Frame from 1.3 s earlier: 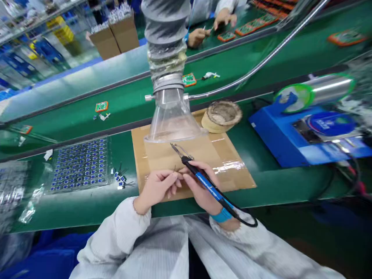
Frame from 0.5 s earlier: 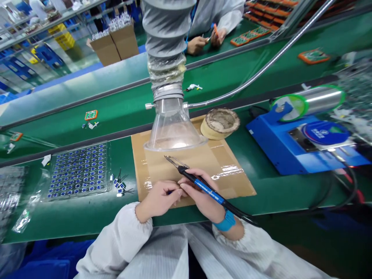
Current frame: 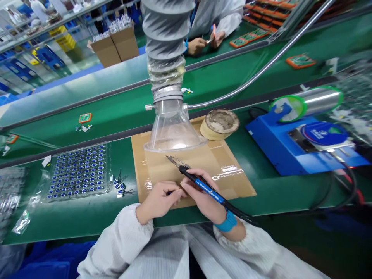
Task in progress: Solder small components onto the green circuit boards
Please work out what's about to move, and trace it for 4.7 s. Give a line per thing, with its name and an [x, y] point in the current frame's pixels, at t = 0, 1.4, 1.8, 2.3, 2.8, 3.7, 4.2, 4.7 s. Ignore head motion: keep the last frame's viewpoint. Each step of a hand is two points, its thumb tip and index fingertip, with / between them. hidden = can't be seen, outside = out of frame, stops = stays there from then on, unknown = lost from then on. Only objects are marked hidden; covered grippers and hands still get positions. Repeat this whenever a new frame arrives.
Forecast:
blue and black soldering iron: [205, 187] [222, 187] [215, 188] [199, 188] [199, 185] [210, 195] stops
green circuit board in orange case: hidden [146, 116] [175, 171] [172, 172] [173, 171] stops
small blue component with wires: [176, 189] [186, 184] [186, 184] [164, 182] [155, 178] [160, 174] stops
small white plastic part: [187, 91] [142, 122] [153, 182] hidden hidden [159, 188] stops
left hand: [184, 191]/[183, 202] [145, 127]/[142, 131] [149, 179]/[164, 171] [180, 188]/[178, 192] [164, 176]/[164, 182] [163, 173]/[163, 179] stops
right hand: [183, 183]/[187, 174] [202, 175]/[203, 172] [195, 179]/[198, 174] [178, 181]/[184, 175] [181, 176]/[186, 170] [193, 186]/[192, 183] stops

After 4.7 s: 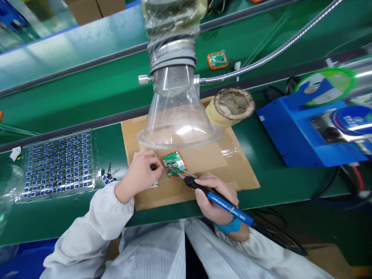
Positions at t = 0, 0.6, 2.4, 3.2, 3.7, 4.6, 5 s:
blue and black soldering iron: [216, 198] [237, 187] [259, 185] [186, 188] [199, 194] [201, 185] [219, 185]
green circuit board in orange case: [217, 60] [217, 60] hidden [167, 159] stops
small blue component with wires: hidden hidden hidden [105, 187] [122, 188] [152, 181] [149, 162]
small white plastic part: [238, 69] [238, 69] hidden [148, 172] [148, 172] hidden hidden
right hand: [194, 187]/[194, 184] [215, 177]/[213, 175] [231, 174]/[234, 169] [175, 183]/[173, 168] [182, 186]/[181, 172] [174, 178]/[179, 169] [194, 175]/[195, 168]

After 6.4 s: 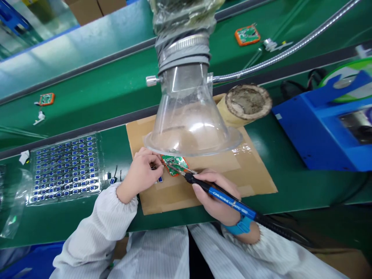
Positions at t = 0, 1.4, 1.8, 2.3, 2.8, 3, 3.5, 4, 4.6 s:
blue and black soldering iron: [217, 194] [286, 176] [283, 179] [267, 163] [268, 180] [256, 180] [201, 200] [199, 203] [215, 199]
green circuit board in orange case: [174, 164] [165, 162] [132, 61] [98, 78] [21, 117] stops
green circuit board in orange case: [247, 35] [247, 35] [247, 35] [247, 35] [189, 114] [164, 149] [187, 180] [189, 177] [189, 177]
small blue component with wires: [155, 166] [141, 159] hidden hidden hidden hidden hidden hidden hidden
small blue component with wires: hidden hidden hidden hidden hidden hidden [104, 175] [124, 183] [182, 199]
small white plastic part: hidden [157, 176] [136, 85] [101, 102] [22, 138] stops
small white plastic part: [271, 45] [271, 45] [271, 45] [228, 44] [168, 130] [139, 172] [153, 181] [153, 181] hidden
left hand: [160, 167]/[160, 174] [149, 151]/[145, 153] [117, 91]/[113, 88] [195, 72]/[204, 61] unknown
right hand: [194, 182]/[195, 181] [254, 157]/[264, 145] [250, 162]/[260, 150] [246, 158]/[248, 144] [240, 165]/[246, 154] [233, 169]/[235, 160] [188, 191]/[180, 178] [187, 195]/[179, 180] [186, 193]/[191, 178]

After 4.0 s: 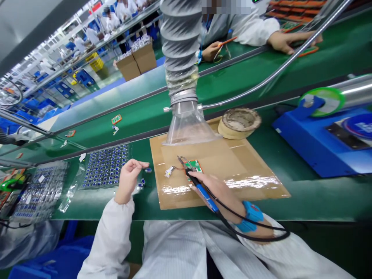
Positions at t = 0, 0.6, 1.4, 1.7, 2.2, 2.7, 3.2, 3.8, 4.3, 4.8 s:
blue and black soldering iron: [203, 192] [212, 183] [222, 187] [234, 190] [227, 192] [226, 193] [227, 192] [249, 186] [236, 191] [226, 192]
small blue component with wires: [148, 170] [187, 182] [178, 168] [178, 167] stops
left hand: [145, 166]/[142, 169] [191, 181]/[184, 182] [184, 169]/[183, 174] stops
right hand: [194, 185]/[188, 174] [190, 177]/[194, 168] [205, 177]/[205, 167] [216, 183]/[216, 179] [210, 183]/[209, 180] [209, 184]/[208, 179] [210, 184]/[209, 179] [227, 177]/[227, 175] [216, 181]/[217, 179] [209, 181]/[208, 177]

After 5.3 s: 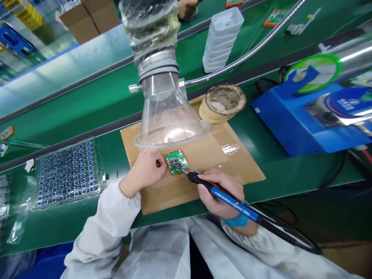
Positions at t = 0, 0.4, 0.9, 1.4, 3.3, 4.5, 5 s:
blue and black soldering iron: [220, 194] [227, 192] [233, 181] [231, 183] [207, 191] [228, 158] [224, 164]
green circuit board in orange case: [177, 162] [177, 162] [159, 161] [43, 105] stops
green circuit board in orange case: [277, 18] [277, 18] [277, 18] [277, 18] [277, 18] [277, 18] [182, 73]
small blue component with wires: [159, 163] [159, 163] [148, 159] hidden hidden hidden hidden
small blue component with wires: hidden hidden hidden hidden [167, 193] [188, 169] [188, 169]
small white plastic part: hidden hidden [146, 171] [53, 110] stops
left hand: [162, 165]/[162, 170] [162, 165]/[162, 170] [151, 158]/[147, 161] [102, 154]/[103, 158] [180, 198]/[178, 201] [174, 84]/[178, 79] unknown
right hand: [198, 183]/[198, 179] [203, 181]/[203, 177] [210, 173]/[210, 168] [208, 176]/[210, 171] [182, 190]/[186, 178] [208, 153]/[210, 146] [204, 158]/[206, 151]

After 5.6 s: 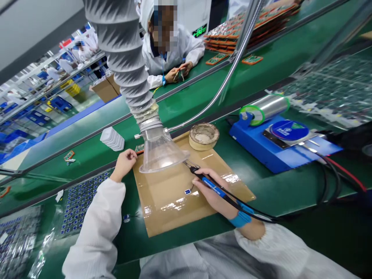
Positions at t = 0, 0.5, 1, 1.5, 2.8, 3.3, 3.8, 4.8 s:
blue and black soldering iron: [211, 184] [212, 185] [208, 194] [197, 194] [201, 204] [201, 204] [201, 205] [205, 207]
green circuit board in orange case: [139, 150] [167, 178] [172, 181] [172, 184] stops
small blue component with wires: [188, 191] [188, 191] [188, 191] [167, 200] [160, 189] stops
small white plastic part: [131, 156] [140, 171] [148, 188] [157, 204] [157, 204] [157, 204] [157, 204] hidden
left hand: [135, 160]/[136, 159] [154, 190]/[157, 193] [166, 196]/[177, 188] [180, 199]/[180, 201] [163, 188]/[164, 194] stops
right hand: [195, 180]/[196, 174] [193, 181]/[196, 175] [189, 190]/[192, 184] [177, 194]/[182, 186] [188, 198]/[185, 194] [187, 199]/[185, 195] [187, 199]/[184, 196] [189, 200]/[188, 197]

